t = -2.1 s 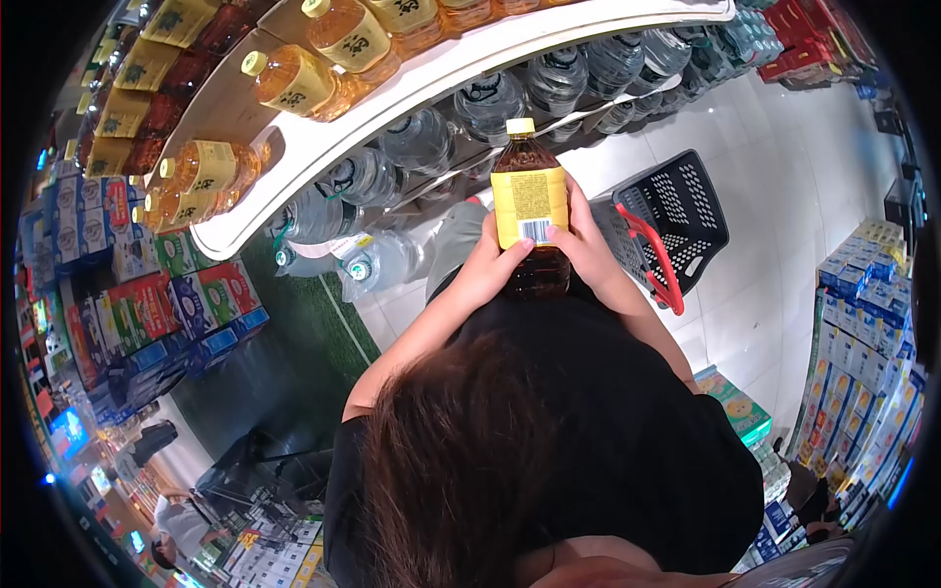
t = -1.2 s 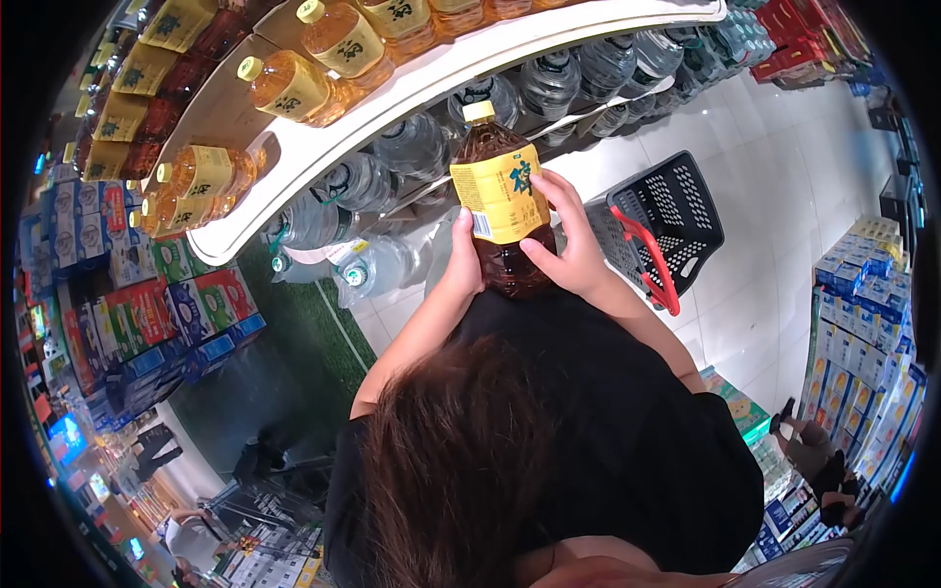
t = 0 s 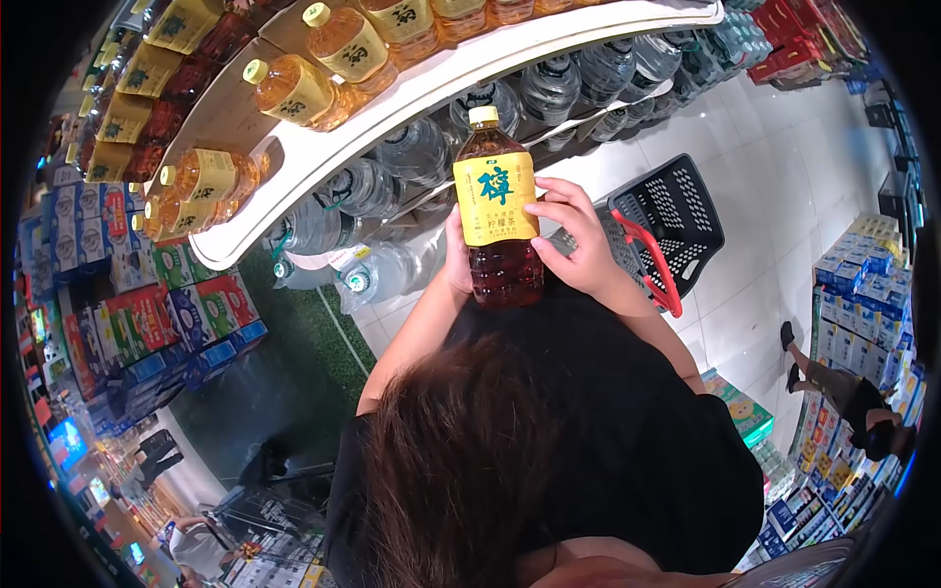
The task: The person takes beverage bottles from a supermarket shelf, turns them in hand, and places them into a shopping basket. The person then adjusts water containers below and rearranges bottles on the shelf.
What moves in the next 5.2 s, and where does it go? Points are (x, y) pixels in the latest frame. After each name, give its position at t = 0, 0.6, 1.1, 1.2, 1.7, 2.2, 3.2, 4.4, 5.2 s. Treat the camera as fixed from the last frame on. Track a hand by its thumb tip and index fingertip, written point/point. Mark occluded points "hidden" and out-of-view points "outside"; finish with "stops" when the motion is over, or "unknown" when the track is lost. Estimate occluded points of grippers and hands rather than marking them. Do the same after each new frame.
dark lemon tea bottle with yellow label: (497, 206) (497, 205) (495, 208) (494, 207) (492, 206) (513, 181) (542, 192) (557, 231) (658, 238)
left hand: (461, 197)/(519, 194) (462, 196)/(518, 194) (451, 198)/(515, 196) (450, 197)/(514, 194) (445, 199)/(510, 193) (492, 204)/(485, 169) (539, 249)/(513, 198) (521, 201)/(529, 142) (697, 196)/(707, 174)
right hand: (536, 242)/(530, 209) (537, 236)/(532, 204) (515, 247)/(531, 200) (515, 246)/(530, 200) (509, 249)/(522, 202) (512, 229)/(550, 148) (561, 218)/(552, 151) (606, 176)/(618, 173) (736, 205)/(749, 209)

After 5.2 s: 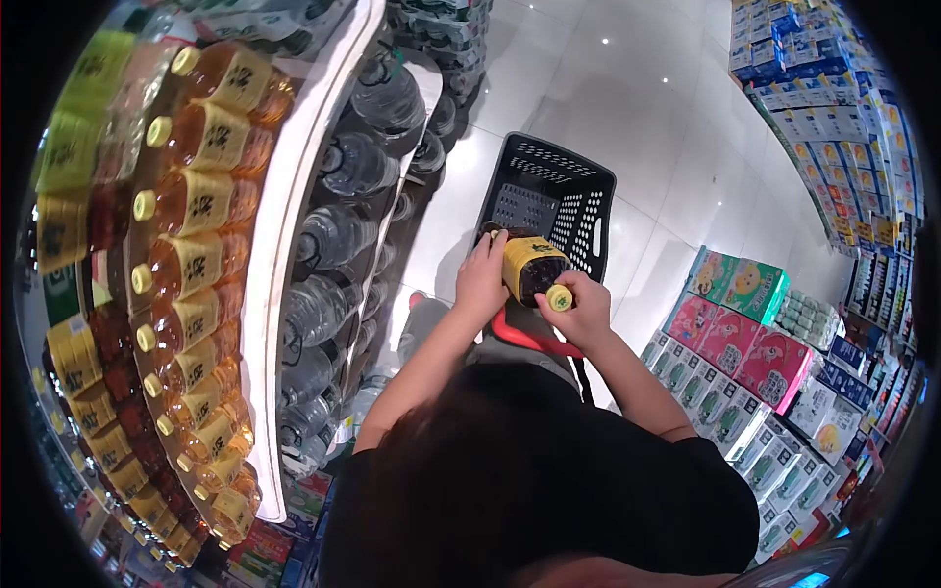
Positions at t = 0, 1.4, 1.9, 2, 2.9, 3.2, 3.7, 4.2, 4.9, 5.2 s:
dark lemon tea bottle with yellow label: (532, 269) (529, 258) (525, 246) stops
black shopping basket with red handle: (548, 220) (548, 220) (550, 195) (550, 203) (503, 332) (500, 360) (515, 383) (514, 403) (533, 414) (532, 400)
left hand: (507, 278)/(502, 240) (508, 311)/(498, 317) (524, 339)/(515, 337) (532, 344)/(523, 340) (521, 398)/(517, 388) (530, 415)/(528, 402) (576, 418)/(565, 413) (577, 427)/(567, 423) (576, 441)/(565, 434) (566, 432)/(557, 426)
right hand: (537, 299)/(559, 282) (539, 241)/(547, 238) (541, 289)/(540, 290) (548, 320)/(545, 320) (531, 396)/(536, 381) (541, 412)/(542, 395) (580, 409)/(585, 398) (583, 421)/(586, 410) (579, 436)/(583, 418) (573, 427)/(578, 413)

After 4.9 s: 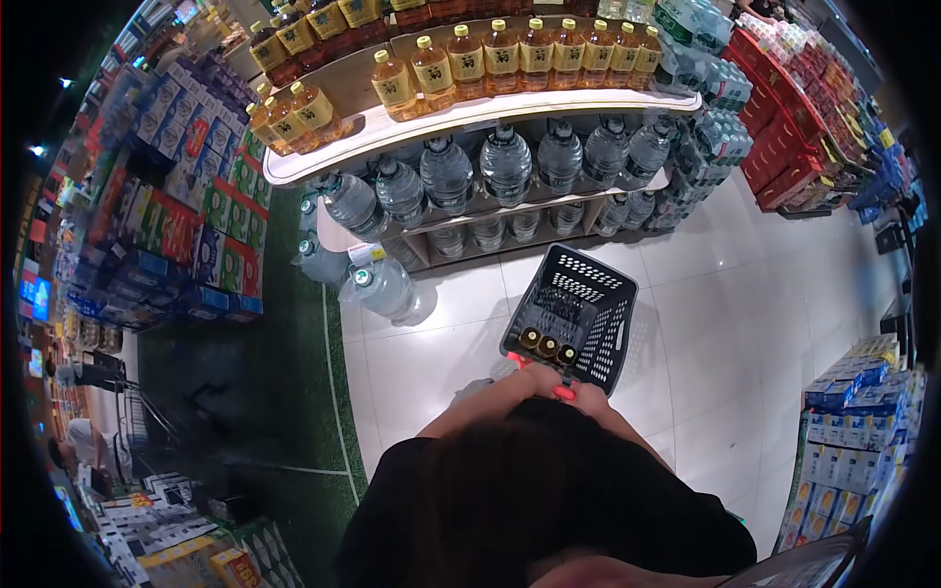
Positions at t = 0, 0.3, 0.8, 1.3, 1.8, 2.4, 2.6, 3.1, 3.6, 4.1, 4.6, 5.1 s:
black shopping basket with red handle: (570, 320) (580, 312) (595, 276) (624, 244) (646, 235) (651, 239) (653, 236) (657, 235) (657, 233) (662, 232) (666, 239) (663, 175)
left hand: (555, 398)/(548, 390) (554, 387)/(549, 378) (571, 351)/(567, 344) (558, 177)/(561, 168) (509, 32)/(501, 17) (508, 31)/(502, 24) (530, 30)/(524, 14) (545, 29)/(545, 27) (567, 26)/(564, 17) (575, 33)/(569, 25) (607, 33)/(601, 24) (607, 34)/(600, 28)
right hand: (559, 400)/(571, 396) (563, 388)/(572, 387) (578, 353)/(589, 354) (597, 289)/(603, 295) (620, 265)/(624, 269) (617, 277)/(622, 280) (618, 275)/(623, 278) (619, 275)/(624, 278) (621, 273)/(626, 275) (624, 265)/(629, 267) (619, 273)/(621, 278) (644, 43)/(650, 32)

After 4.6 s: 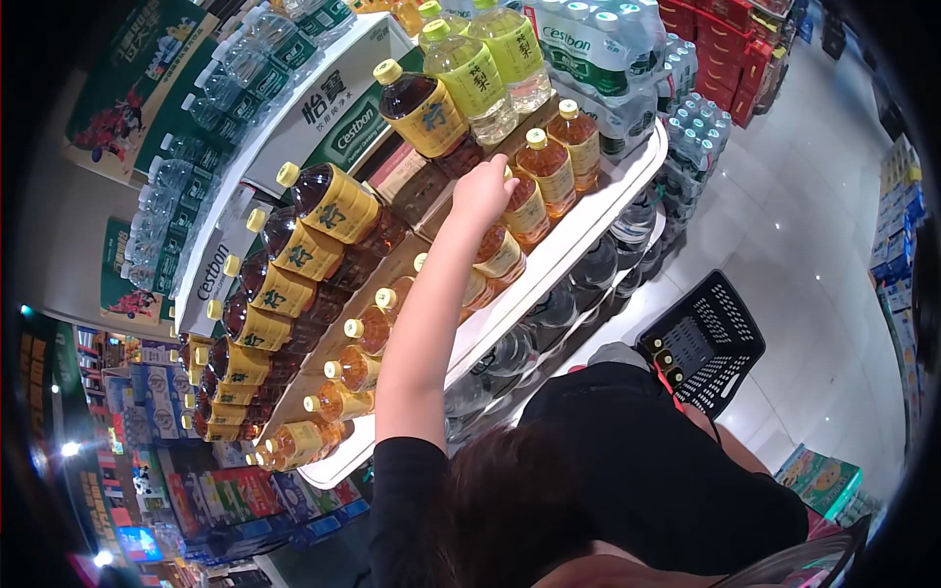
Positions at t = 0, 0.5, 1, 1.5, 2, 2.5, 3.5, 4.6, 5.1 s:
black shopping basket with red handle: (703, 344) (681, 336) stops
clear pear drink bottle with lime-green label: (512, 53) (512, 53) (512, 53) (512, 53) (512, 53) (512, 53) (512, 53) (536, 58) (554, 60)
right hand: (669, 420)/(672, 415) (579, 173)/(576, 139) (523, 152)/(529, 148) (552, 109)/(563, 102) (558, 119)/(567, 113) (558, 120)/(566, 111) (543, 78)/(550, 47) (513, 25)/(516, 13) (560, 28)/(562, 16)

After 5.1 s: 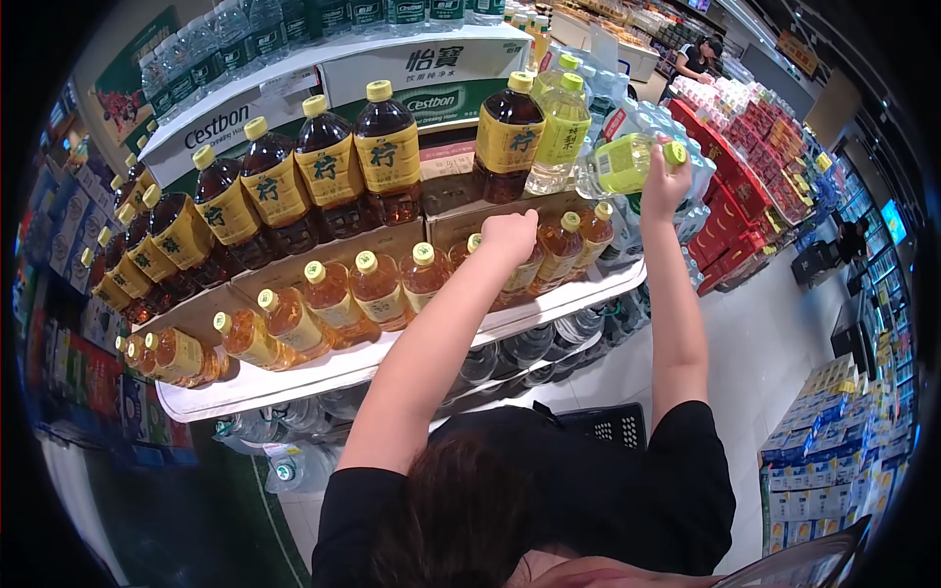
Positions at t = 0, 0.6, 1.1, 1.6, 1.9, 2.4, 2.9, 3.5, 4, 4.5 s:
clear pear drink bottle with lime-green label: (628, 165) (629, 307) (502, 354) (390, 389) (372, 398) (356, 400) stops
left hand: (533, 241)/(522, 225) (549, 256)/(566, 228) (483, 398)/(444, 347) (394, 432)/(371, 400) (367, 437)/(356, 413) (341, 436)/(341, 419) stops
right hand: (657, 148)/(664, 141) (701, 308)/(696, 283) (525, 315)/(523, 305) (379, 392)/(368, 327) (354, 399)/(349, 341) (338, 399)/(340, 347) (334, 399)/(338, 355) stops

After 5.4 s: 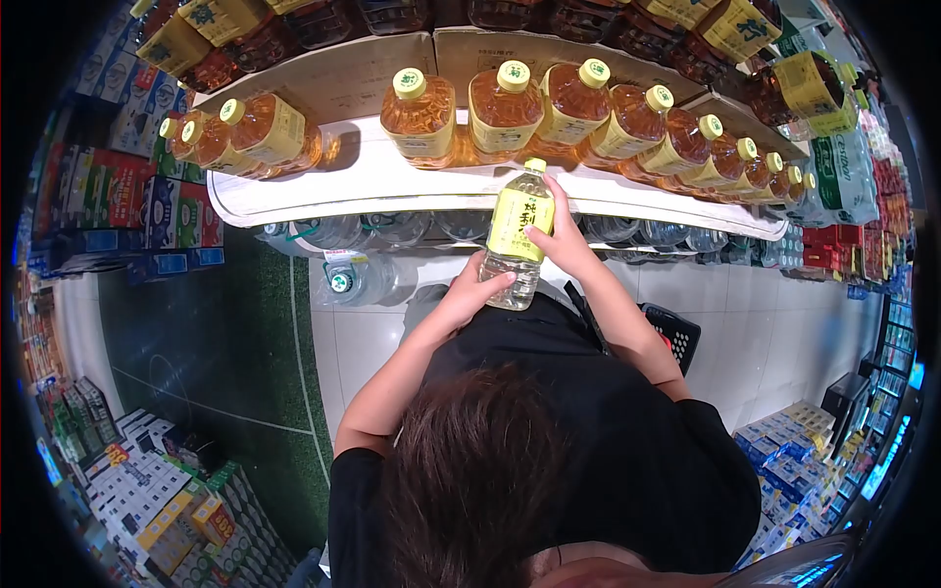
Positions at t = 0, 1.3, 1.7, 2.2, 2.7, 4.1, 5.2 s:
clear pear drink bottle with lime-green label: (520, 234) (543, 239) (558, 238) (561, 236) (560, 235) (557, 227) (558, 223)
left hand: (512, 275)/(502, 255) (531, 298)/(515, 258) (533, 278)/(525, 261) (543, 271)/(536, 256) (543, 269)/(534, 255) (541, 261)/(533, 244) (541, 257)/(531, 239)
right hand: (527, 229)/(547, 176) (542, 252)/(582, 197) (575, 250)/(580, 197) (582, 246)/(578, 195) (578, 248)/(577, 196) (576, 239)/(572, 193) unknown

